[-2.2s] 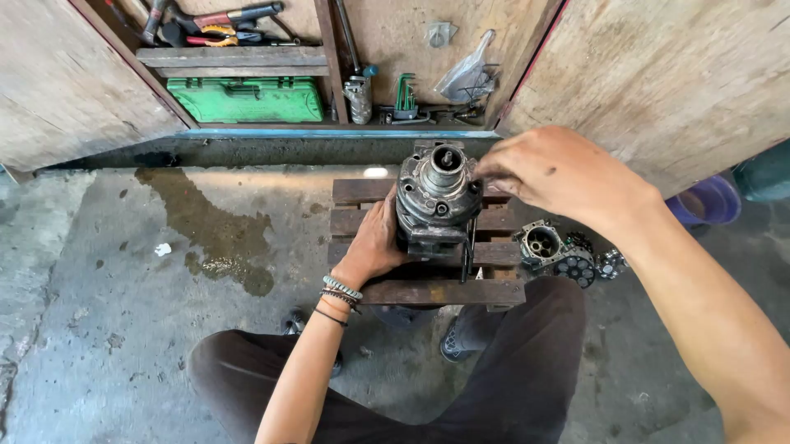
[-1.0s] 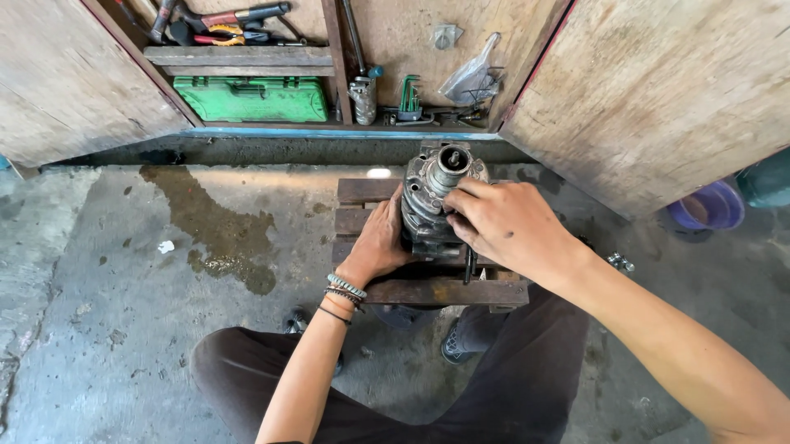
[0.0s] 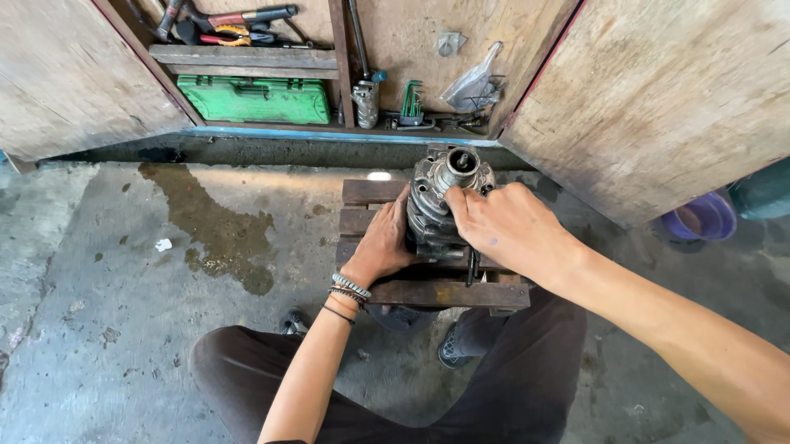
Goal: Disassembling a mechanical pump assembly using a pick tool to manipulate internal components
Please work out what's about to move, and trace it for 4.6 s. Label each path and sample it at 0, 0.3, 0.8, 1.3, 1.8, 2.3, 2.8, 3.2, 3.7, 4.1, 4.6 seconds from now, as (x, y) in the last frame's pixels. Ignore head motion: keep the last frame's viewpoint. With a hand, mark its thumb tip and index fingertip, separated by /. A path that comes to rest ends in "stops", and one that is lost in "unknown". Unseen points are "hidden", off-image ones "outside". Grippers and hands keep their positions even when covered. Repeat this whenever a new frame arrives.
long black bolt: (452, 211) (452, 211) hidden hidden hidden (460, 191) (465, 173) (446, 165) (444, 156) (444, 162) (448, 164)
left hand: (422, 263)/(410, 184) (421, 262)/(410, 182) (421, 262)/(410, 184) (424, 263)/(411, 184) (421, 260)/(411, 184) (400, 261)/(382, 174) (457, 203)/(463, 184) (445, 189)/(459, 178) (442, 187)/(455, 177) (438, 190)/(452, 189) (440, 194)/(452, 187)
right hand: (475, 207)/(462, 188) (476, 181)/(471, 158) (468, 214)/(462, 194) (464, 214)/(462, 192) (469, 203)/(465, 179) (489, 167)/(501, 154) (496, 153)/(509, 115) (484, 157)/(485, 106) (506, 152)/(493, 133) (508, 191)/(487, 166) (496, 192)/(486, 178)

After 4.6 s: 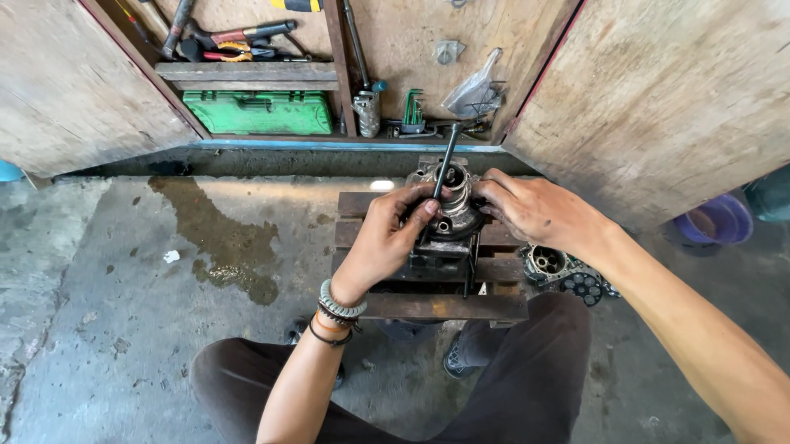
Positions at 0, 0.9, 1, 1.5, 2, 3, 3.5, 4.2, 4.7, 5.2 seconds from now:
long black bolt: (442, 174) (442, 181) (442, 180) (446, 169) (456, 186) stops
long black bolt: hidden hidden hidden (519, 155) (464, 196) (464, 195) (467, 195) (467, 199) stops
left hand: (434, 204)/(446, 197) (433, 206)/(445, 205) (433, 206)/(447, 203) (440, 199)/(454, 188) (453, 208)/(469, 201) (453, 208)/(460, 191) (450, 210)/(455, 188) (449, 213)/(453, 188) (453, 216)/(453, 191) (455, 218)/(457, 192)
right hand: (494, 200)/(484, 187) (482, 213)/(472, 177) (485, 205)/(468, 179) (584, 124)/(574, 80) (473, 144)/(480, 102) (479, 149)/(472, 107) (487, 154)/(478, 103) (486, 164)/(470, 80) (480, 164)/(464, 86) (478, 163)/(466, 90)

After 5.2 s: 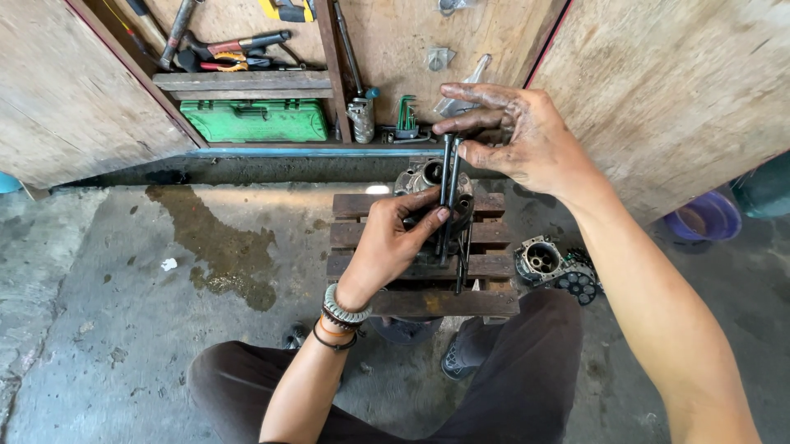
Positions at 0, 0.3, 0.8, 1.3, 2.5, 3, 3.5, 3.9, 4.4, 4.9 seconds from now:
long black bolt: (443, 191) (443, 192) (437, 182) (384, 173) (381, 178) (378, 181) (380, 183) (383, 184) stops
long black bolt: (451, 200) (451, 200) (456, 195) (485, 132) (459, 150) (453, 165) (455, 164) hidden hidden hidden
left hand: (441, 216)/(443, 191) (441, 214)/(440, 191) (438, 209)/(441, 185) (393, 196)/(403, 178) (392, 198)/(400, 180) (387, 201)/(396, 186) stops
right hand: (460, 163)/(446, 93) (460, 157)/(447, 113) (474, 141)/(464, 119) (507, 79)/(504, 65) (459, 127)/(454, 102) (454, 171)/(444, 160) (462, 164)/(454, 157) (469, 161)/(464, 154) (476, 174)/(455, 154) (468, 167)/(458, 161)

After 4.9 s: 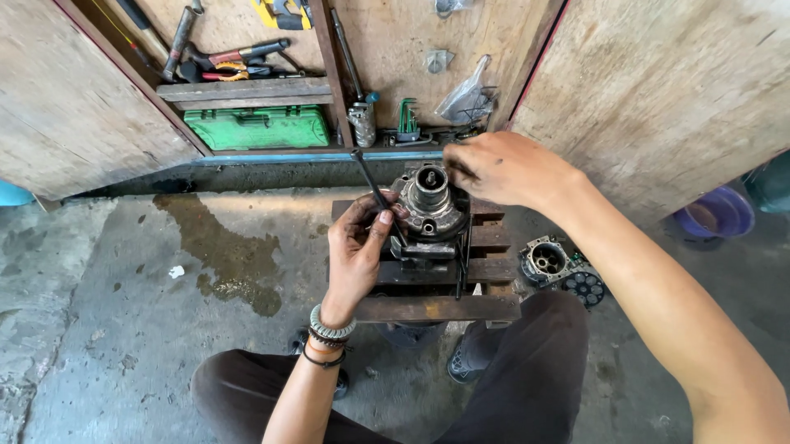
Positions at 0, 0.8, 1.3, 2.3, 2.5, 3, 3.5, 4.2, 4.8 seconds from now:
long black bolt: (380, 197) (444, 192) (512, 201) (486, 245) (486, 247) stops
long black bolt: hidden hidden hidden hidden hidden hidden (463, 247) (462, 249) (499, 194)
left hand: (387, 212)/(395, 195) (442, 223)/(444, 202) (443, 238)/(446, 214) (381, 230)/(385, 217) (415, 236)/(386, 195) (464, 250)/(389, 179) (445, 250)/(385, 174) (448, 250)/(388, 177) (452, 252)/(387, 178)
right hand: (467, 173)/(457, 167) (465, 181)/(449, 151) (509, 162)/(515, 177) (490, 205)/(498, 214) (491, 205)/(498, 213) (482, 218)/(490, 221) (478, 223)/(482, 217) (456, 251)/(474, 245) (498, 203)/(498, 214)

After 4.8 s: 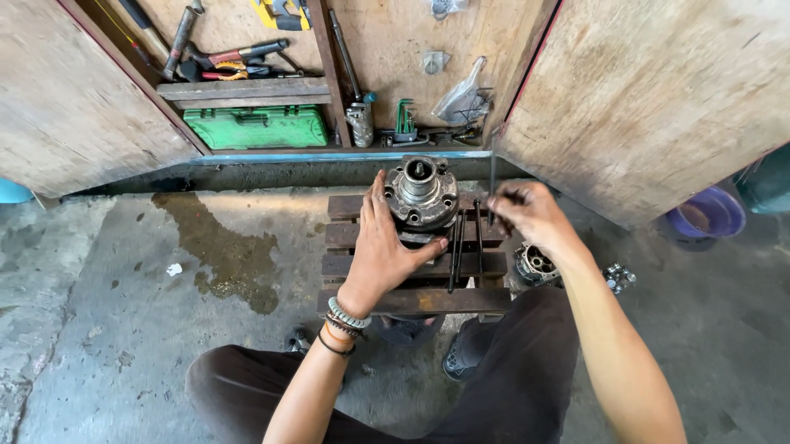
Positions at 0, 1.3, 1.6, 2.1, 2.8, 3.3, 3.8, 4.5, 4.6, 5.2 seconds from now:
long black bolt: (492, 189) hidden hidden hidden hidden hidden hidden (455, 171) (454, 170) (431, 177)
left hand: (445, 245)/(382, 172) (409, 234)/(385, 178) (407, 235)/(387, 185) (400, 239)/(389, 197) (401, 243)/(392, 204) (397, 244)/(389, 205) (397, 244)/(389, 206) (401, 234)/(391, 193) (404, 230)/(394, 187) (434, 202)/(435, 184)
right hand: (491, 198)/(491, 209) (453, 205)/(449, 199) (454, 202)/(450, 196) (459, 210)/(456, 194) (454, 218)/(467, 200) (465, 221)/(463, 199) (459, 213)/(462, 189) (487, 168)/(473, 142) (492, 166)/(469, 138) (479, 160)/(463, 147)

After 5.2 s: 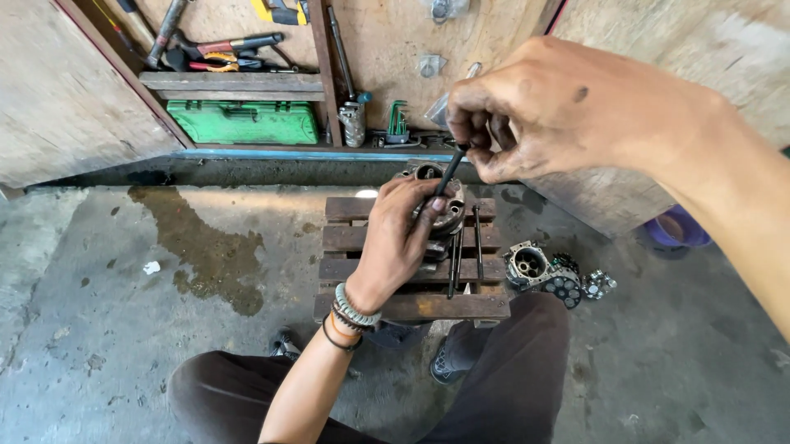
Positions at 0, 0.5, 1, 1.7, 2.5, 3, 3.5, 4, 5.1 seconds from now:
long black bolt: (444, 181) (376, 207) (377, 220) (375, 229) (437, 250) (364, 245) (308, 212) (252, 118) (356, 122)
long black bolt: (453, 263) (453, 263) (455, 253) (461, 247) (510, 265) (464, 275) (415, 245) (352, 162) (377, 161)
left hand: (444, 206)/(445, 188) (381, 226)/(396, 224) (381, 236)/(393, 233) (375, 246)/(392, 249) (470, 287)/(452, 264) (408, 263)/(385, 272) (369, 219)/(338, 243) (318, 127)/(291, 157) (380, 139)/(344, 163)
right hand: (495, 167)/(481, 153) (485, 244)/(487, 240) (439, 287)/(467, 280) (453, 278)/(468, 295) (568, 283)/(586, 295) (532, 295)/(545, 311) (471, 272)/(456, 260) (467, 278)/(464, 275) (465, 289)/(467, 289)

